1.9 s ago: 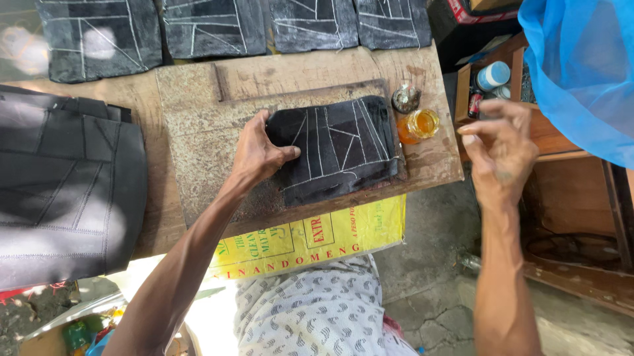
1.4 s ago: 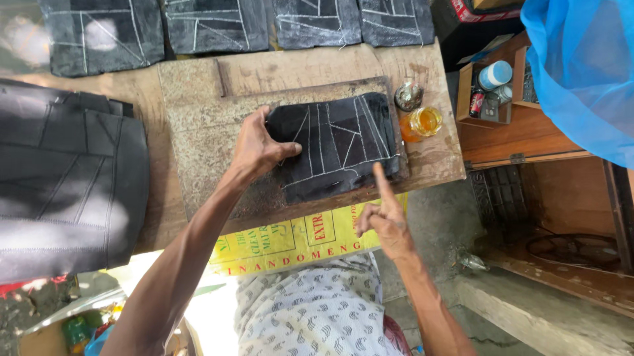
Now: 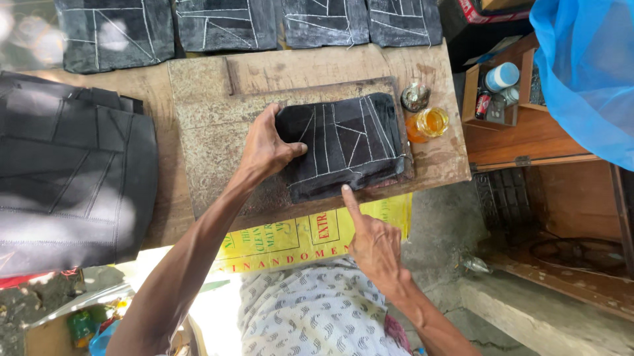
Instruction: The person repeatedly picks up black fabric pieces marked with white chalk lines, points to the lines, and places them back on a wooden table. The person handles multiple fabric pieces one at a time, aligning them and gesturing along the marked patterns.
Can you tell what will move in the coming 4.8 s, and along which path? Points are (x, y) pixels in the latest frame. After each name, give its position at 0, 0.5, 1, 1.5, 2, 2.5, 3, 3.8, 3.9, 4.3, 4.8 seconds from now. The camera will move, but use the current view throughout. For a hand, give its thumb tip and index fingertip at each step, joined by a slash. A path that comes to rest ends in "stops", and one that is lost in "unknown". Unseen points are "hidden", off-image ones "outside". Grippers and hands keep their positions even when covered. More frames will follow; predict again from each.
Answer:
black patchwork fabric piece with white lines: (341, 146) (340, 152) (334, 148) (337, 155) (336, 152) (347, 152) outside (9, 37) (12, 38) (16, 33) (16, 33)
black patchwork fabric piece with white lines: (75, 180) (75, 180) (75, 180) (75, 180) (75, 180) (75, 180) (75, 180) (75, 180) (75, 180) (75, 180) (41, 202)
left hand: (304, 151)/(288, 124) (303, 150)/(286, 121) (303, 152)/(285, 112) (318, 146)/(313, 108) (301, 133)/(308, 120) (317, 130)/(319, 123) outside outside outside (105, 88)/(112, 84) (160, 114)/(129, 90)
right hand: (361, 234)/(352, 185) (372, 236)/(353, 189) (371, 213)/(356, 185) (406, 211)/(401, 165) (321, 235)/(300, 191) (321, 264)/(286, 235) (353, 190)/(343, 155) (340, 179)/(341, 149) (338, 178)/(338, 148) (333, 179)/(322, 143) (329, 187)/(315, 148)

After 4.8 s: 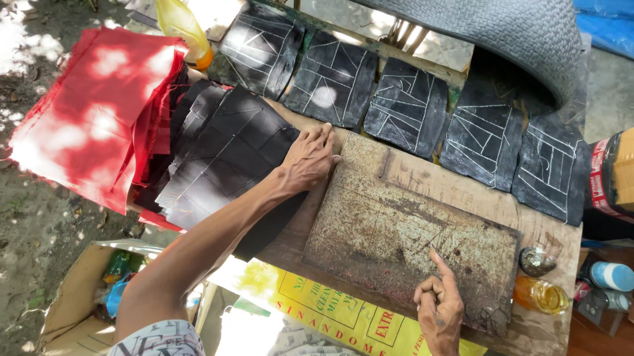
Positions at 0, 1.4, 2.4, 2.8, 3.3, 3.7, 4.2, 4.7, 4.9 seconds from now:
black patchwork fabric piece with white lines: (236, 170) (416, 255) (495, 257) (491, 255) (489, 256) (492, 255) stops
left hand: (338, 160)/(329, 134) (379, 261)/(381, 231) (447, 268)/(482, 233) (444, 266)/(478, 230) (441, 271)/(480, 226) stops
right hand: (430, 293)/(436, 254) (444, 289)/(497, 268) (591, 340)/(574, 303) (548, 322)/(544, 291) (590, 355)/(578, 330) outside/(496, 320) (410, 333)/(435, 296) (450, 343)/(479, 304) (405, 334)/(430, 287)

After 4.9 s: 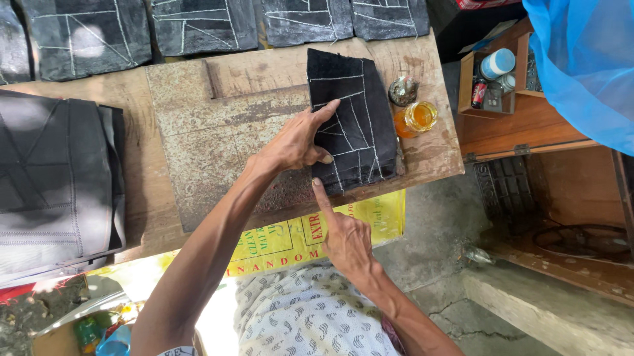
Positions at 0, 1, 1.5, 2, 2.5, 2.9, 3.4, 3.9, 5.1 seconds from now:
black patchwork fabric piece with white lines: (351, 121) (333, 164) (320, 145) (327, 148) (329, 147) (328, 150) (329, 149) (328, 155) (332, 125)
left hand: (325, 164)/(333, 101) (289, 172)/(267, 136) (280, 160)/(275, 125) (279, 166)/(281, 125) (281, 166)/(283, 125) (281, 167)/(283, 125) (281, 166)/(281, 127) (296, 158)/(284, 113) (322, 152)/(309, 105)
right hand: (330, 234)/(320, 184) (439, 143)/(422, 122) (463, 151)/(456, 140) (372, 218)/(384, 165) (325, 233)/(324, 184) (343, 219)/(348, 164) (331, 215)/(317, 188) (406, 188)/(390, 162) (427, 184)/(428, 155)

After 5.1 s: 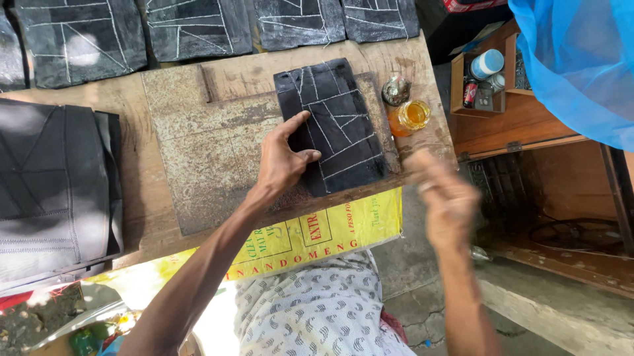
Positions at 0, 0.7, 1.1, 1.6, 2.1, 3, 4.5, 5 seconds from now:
black patchwork fabric piece with white lines: (330, 127) (332, 126) (333, 126) (333, 130) (330, 145) (315, 141) (328, 147) (329, 148)
left hand: (320, 154)/(307, 107) (315, 158)/(308, 117) (315, 159)/(308, 119) (315, 161)/(309, 120) (334, 216)/(289, 160) (275, 140)/(255, 111) (290, 141)/(277, 114) (293, 142)/(279, 116)
right hand: (424, 184)/(424, 155) (356, 221)/(356, 172) (335, 230)/(323, 185) (358, 226)/(355, 185) (367, 198)/(382, 151) (437, 140)/(415, 116) (314, 234)/(297, 212) (336, 228)/(331, 182)

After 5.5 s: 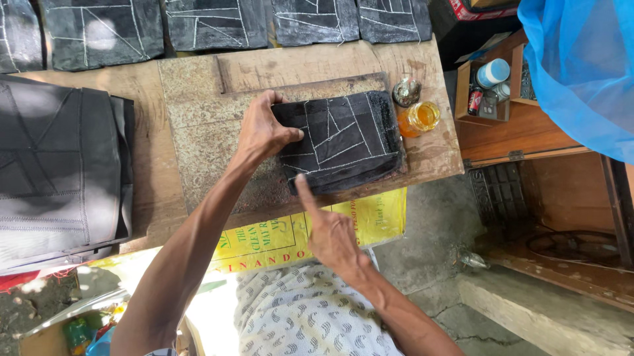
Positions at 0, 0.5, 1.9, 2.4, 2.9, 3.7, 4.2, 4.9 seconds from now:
black patchwork fabric piece with white lines: (337, 141) (334, 145) (336, 147) (330, 151) (327, 158) outside outside outside
left hand: (300, 135)/(286, 109) (298, 136)/(284, 111) (295, 146)/(281, 119) (293, 152)/(277, 125) (290, 152)/(278, 132) outside outside outside
right hand: (318, 229)/(308, 176) (376, 204)/(371, 167) (357, 188)/(340, 159) (354, 153)/(344, 116) (394, 141)/(388, 106) (468, 172)/(495, 146) (462, 162)/(472, 141) (473, 157)/(491, 134)

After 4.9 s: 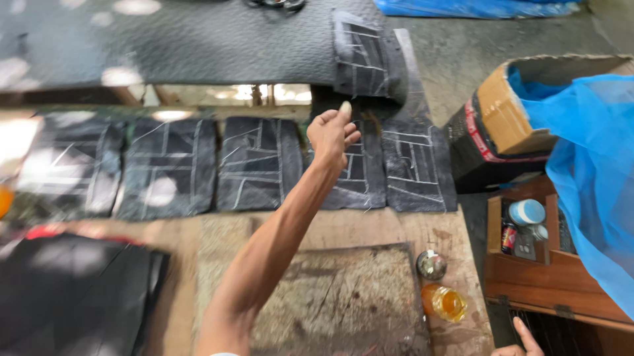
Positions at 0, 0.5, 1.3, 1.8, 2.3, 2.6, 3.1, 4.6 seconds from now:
black patchwork fabric piece with white lines: (74, 299) (74, 299) (111, 303) (326, 283) (346, 286) (352, 275) (351, 274) (357, 269)
left hand: (346, 103)/(340, 110) outside outside outside outside/(323, 300) (334, 333)/(337, 287) (330, 348)/(336, 282) (322, 353)/(331, 283)
right hand: (507, 328)/(526, 301) outside/(457, 353) outside outside/(390, 301) outside/(464, 324) (463, 349)/(441, 316) outside/(455, 322) outside

